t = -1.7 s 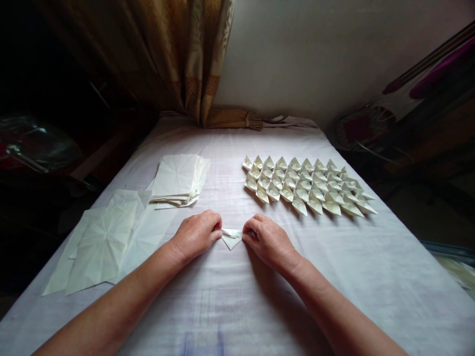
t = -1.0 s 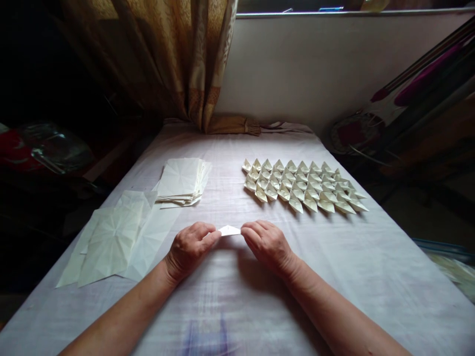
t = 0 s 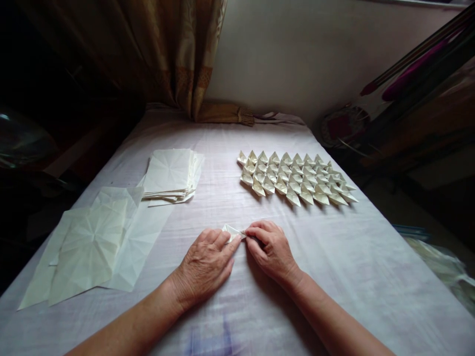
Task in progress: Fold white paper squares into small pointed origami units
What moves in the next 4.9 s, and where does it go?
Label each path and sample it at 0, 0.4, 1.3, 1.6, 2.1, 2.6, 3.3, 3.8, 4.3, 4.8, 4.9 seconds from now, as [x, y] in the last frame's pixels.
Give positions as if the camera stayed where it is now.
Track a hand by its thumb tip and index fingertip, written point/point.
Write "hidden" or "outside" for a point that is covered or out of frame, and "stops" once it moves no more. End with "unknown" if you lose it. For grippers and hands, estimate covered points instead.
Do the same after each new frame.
small folded white paper: [232, 231] [233, 233] [227, 237] [229, 235] [228, 235] [227, 234] [227, 234] [228, 243] [225, 245] stops
left hand: [230, 258]/[241, 239] [233, 258]/[242, 238] [218, 248]/[218, 240] [219, 244]/[214, 242] [213, 238]/[217, 236] [212, 238]/[213, 241] [214, 243]/[212, 248] [209, 240]/[213, 239] [208, 240]/[212, 239] [218, 235]/[213, 235] [218, 235]/[212, 234]
right hand: [250, 236]/[244, 237] [246, 245]/[240, 238] [248, 245]/[240, 239] [244, 241]/[244, 242] [245, 236]/[247, 244] [244, 237]/[247, 246] [244, 235]/[246, 241] [244, 236]/[244, 243] [240, 234]/[239, 235] [237, 233]/[237, 235] [231, 234]/[236, 235]

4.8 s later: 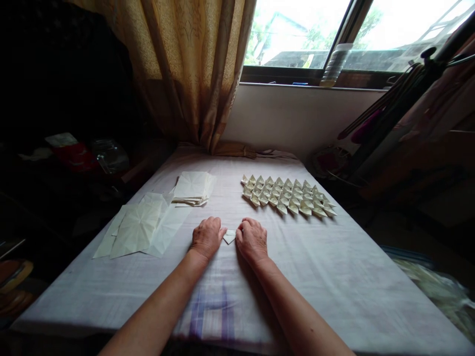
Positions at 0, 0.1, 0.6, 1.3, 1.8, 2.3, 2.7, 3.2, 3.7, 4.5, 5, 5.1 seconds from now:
small folded white paper: [229, 236] [227, 237] [228, 235] [229, 238] [233, 235] [230, 232] [228, 230] [225, 229] [225, 230] [226, 229] [229, 215] [231, 207]
left hand: [223, 229]/[220, 230] [223, 229]/[219, 229] [215, 227]/[213, 229] [218, 234]/[217, 235] [225, 234]/[225, 231] [224, 231]/[224, 228] [221, 226]/[219, 225] [218, 219]/[214, 220] [219, 221]/[212, 223] [219, 221]/[216, 224] [220, 208]/[215, 213] [222, 202]/[217, 208]
right hand: [238, 229]/[237, 231] [233, 230]/[237, 231] [242, 229]/[243, 233] [240, 232]/[238, 231] [242, 227]/[240, 231] [241, 226]/[240, 233] [240, 227]/[239, 231] [235, 232]/[234, 234] [234, 236]/[232, 238] [238, 229]/[238, 230] [237, 215]/[236, 214] [237, 207]/[236, 208]

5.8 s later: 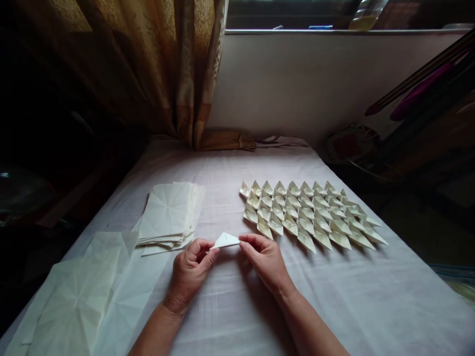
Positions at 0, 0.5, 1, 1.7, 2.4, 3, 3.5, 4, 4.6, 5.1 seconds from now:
small folded white paper: [226, 240] [225, 240] [223, 248] [218, 245] [216, 245] [226, 247] [228, 254] [227, 255] [227, 260] [223, 251]
left hand: [216, 249]/[213, 248] [213, 250]/[213, 246] [212, 252]/[207, 260] [214, 246]/[218, 258] [212, 248]/[217, 256] [224, 252]/[221, 258] [226, 261]/[228, 261] [224, 257]/[228, 250] [222, 257]/[225, 265] [216, 246]/[218, 261]
right hand: [239, 240]/[237, 238] [242, 241]/[236, 242] [236, 250]/[232, 245] [229, 257]/[218, 255] [226, 259]/[216, 257] [239, 247]/[232, 238] [236, 247]/[231, 248] [236, 247]/[232, 249] [234, 249]/[234, 258] [234, 246]/[228, 240]

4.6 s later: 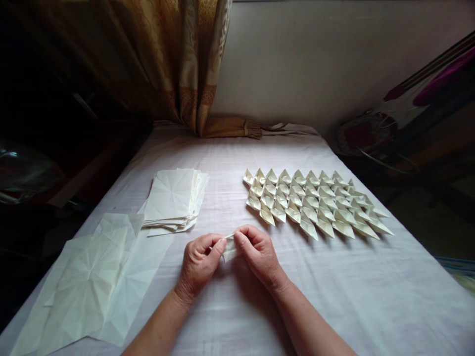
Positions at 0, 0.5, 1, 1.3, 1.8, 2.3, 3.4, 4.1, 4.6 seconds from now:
small folded white paper: [229, 244] [226, 236] [228, 243] [231, 242] [233, 243] [228, 244] [234, 254] stops
left hand: [224, 241]/[227, 249] [219, 231]/[220, 245] [214, 237]/[217, 229] [225, 249]/[234, 234] [226, 239]/[230, 235] [225, 237]/[233, 231] [223, 261]/[233, 249] [228, 255]/[235, 242] [223, 245]/[234, 241]
right hand: [237, 234]/[236, 243] [236, 231]/[230, 226] [238, 239]/[235, 237] [237, 237]/[237, 243] [240, 236]/[238, 238] [234, 263]/[227, 247] [239, 302]/[229, 267] stops

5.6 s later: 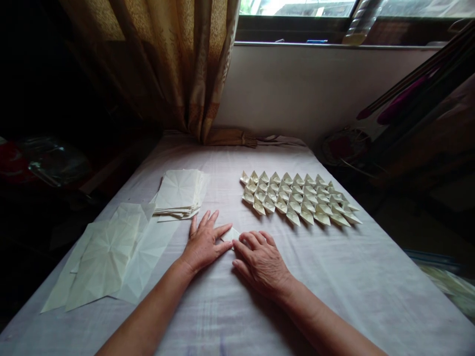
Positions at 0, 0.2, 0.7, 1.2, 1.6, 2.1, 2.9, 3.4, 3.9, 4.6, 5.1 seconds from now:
small folded white paper: [231, 235] [228, 234] [227, 237] [227, 237] [231, 237] [234, 239] [235, 248] stops
left hand: [230, 242]/[231, 226] [228, 242]/[224, 219] [229, 240]/[222, 215] [230, 241]/[222, 214] [228, 241]/[222, 214] [228, 243]/[232, 230] [232, 259]/[237, 251] [231, 253]/[230, 249] [222, 246]/[222, 250] [221, 248]/[221, 251] [222, 242]/[222, 247]
right hand: [234, 260]/[231, 244] [231, 253]/[231, 238] [230, 246]/[230, 233] [234, 244]/[231, 229] [241, 258]/[238, 240] [242, 254]/[240, 236] [241, 259]/[238, 249] [239, 252]/[236, 248] [242, 245]/[241, 247] [242, 244]/[241, 248] [241, 239]/[242, 246]

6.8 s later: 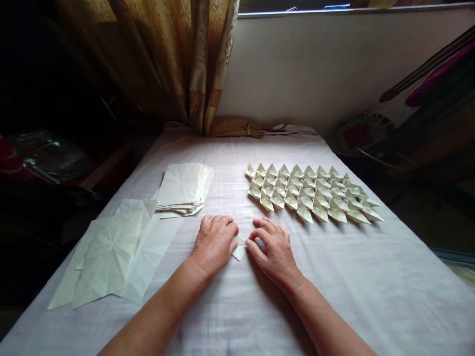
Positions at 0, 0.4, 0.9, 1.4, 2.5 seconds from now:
small folded white paper: [240, 248] [239, 246] [242, 236] [240, 238] [238, 238]
right hand: [250, 241]/[250, 243] [246, 245]/[247, 243] [245, 242]/[240, 246] [246, 242]/[249, 235] [248, 243]/[242, 237]

